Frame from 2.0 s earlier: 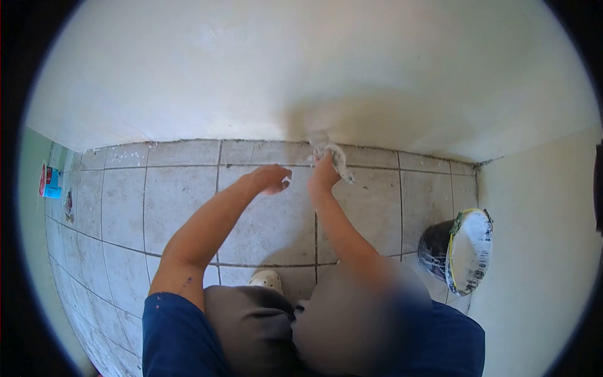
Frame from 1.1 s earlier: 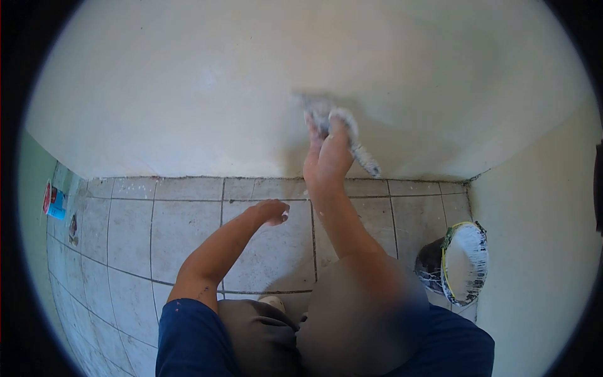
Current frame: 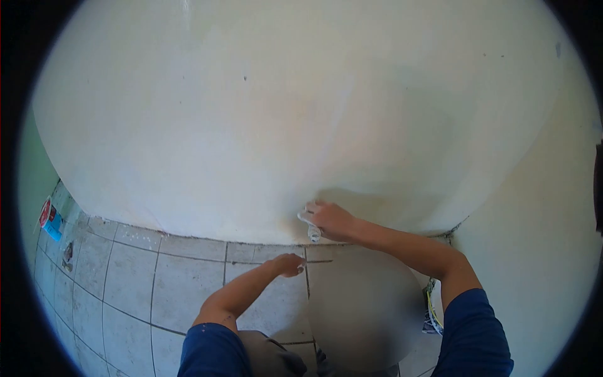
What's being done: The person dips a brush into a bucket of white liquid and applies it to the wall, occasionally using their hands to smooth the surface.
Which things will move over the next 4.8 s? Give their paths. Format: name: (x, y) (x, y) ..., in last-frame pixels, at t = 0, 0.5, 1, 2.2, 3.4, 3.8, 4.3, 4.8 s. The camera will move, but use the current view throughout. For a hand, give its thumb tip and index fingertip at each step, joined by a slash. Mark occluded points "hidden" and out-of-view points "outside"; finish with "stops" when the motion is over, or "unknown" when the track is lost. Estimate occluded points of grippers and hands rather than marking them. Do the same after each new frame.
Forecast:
paint-covered flat brush: (310, 221) (347, 92) outside outside outside (351, 212) (386, 131) (456, 48)
left hand: (300, 270)/(301, 266) (320, 250)/(316, 242) (340, 215)/(328, 195) (340, 240)/(323, 224) (341, 246)/(327, 228) (358, 259)/(345, 241) (354, 255)/(340, 238) (343, 260)/(331, 247)
right hand: (315, 215)/(304, 206) (351, 120)/(339, 106) outside outside outside (357, 205)/(345, 197) (386, 148)/(376, 131) (432, 53)/(429, 42)

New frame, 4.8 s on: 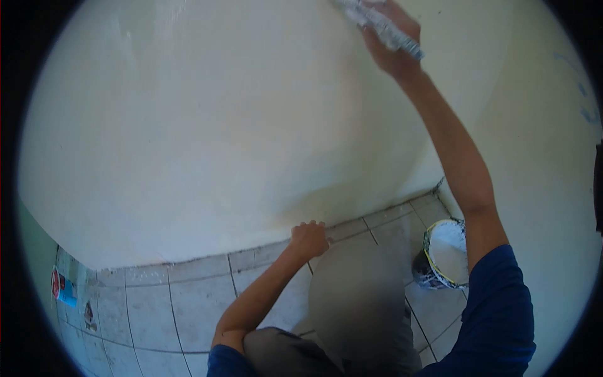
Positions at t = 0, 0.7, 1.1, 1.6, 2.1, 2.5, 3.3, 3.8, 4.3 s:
paint-covered flat brush: (377, 23) (346, 160) (304, 223) (283, 246) (285, 237) (415, 237) (472, 253) (459, 256) (458, 255)
left hand: (332, 241)/(319, 232) (297, 274)/(291, 273) (285, 274)/(279, 273) (284, 282)/(280, 281) (291, 277)/(289, 275) (325, 265)/(318, 264) (426, 256)/(434, 249) stops
right hand: (354, 35)/(350, 24) (338, 163)/(333, 154) (306, 225)/(294, 218) (287, 251)/(276, 244) (293, 238)/(285, 230) (413, 242)/(417, 232) (468, 252)/(470, 249) (454, 258)/(456, 252) (457, 253)/(456, 250)

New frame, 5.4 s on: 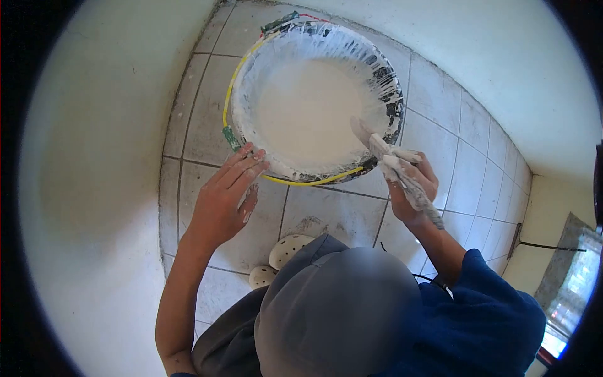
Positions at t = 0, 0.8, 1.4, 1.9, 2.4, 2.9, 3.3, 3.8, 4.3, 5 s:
paint-covered flat brush: (394, 167) (388, 123) (180, 237) (165, 251) (162, 264) (176, 277) (176, 279) (184, 271) (196, 249) (189, 237)
left hand: (251, 191)/(267, 164) (223, 208)/(225, 185) (191, 310)/(183, 303) (192, 303)/(186, 297) (186, 303)/(181, 298) (194, 309)/(194, 307) (197, 310)/(197, 308) (198, 308)/(197, 305) (165, 277)/(162, 274) (161, 276)/(156, 271)
right hand: (385, 171)/(386, 157) (397, 143)/(392, 110) (175, 240)/(175, 229) (159, 255)/(159, 245) (160, 270)/(158, 261) (168, 280)/(167, 271) (173, 285)/(171, 279) (180, 274)/(177, 266) (197, 253)/(190, 243) (190, 241)/(183, 229)

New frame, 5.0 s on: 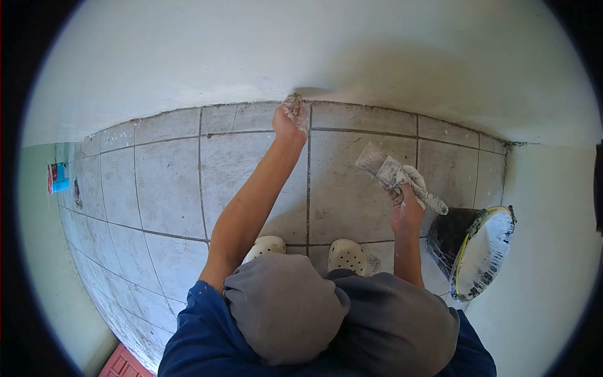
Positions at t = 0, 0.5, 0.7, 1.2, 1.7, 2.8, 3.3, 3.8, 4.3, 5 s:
paint-covered flat brush: (400, 177) (402, 182) (404, 182) (382, 174) (278, 166) (246, 133) (226, 154) (219, 134) (200, 143) (496, 285)
left hand: (286, 102)/(289, 94) (292, 108)/(298, 109) (303, 117)/(300, 115) (297, 155)/(292, 149) (266, 155)/(281, 159) (232, 155)/(245, 152) (219, 165)/(232, 161) (219, 169)/(232, 164) (217, 174)/(231, 171) (455, 233)/(449, 213)
right hand: (401, 181)/(405, 169) (402, 184)/(406, 174) (404, 185)/(407, 174) (385, 175)/(385, 166) (279, 172)/(278, 159) (248, 133)/(244, 136) (225, 145)/(221, 147) (216, 135)/(212, 137) (208, 156)/(202, 159) (491, 303)/(500, 293)

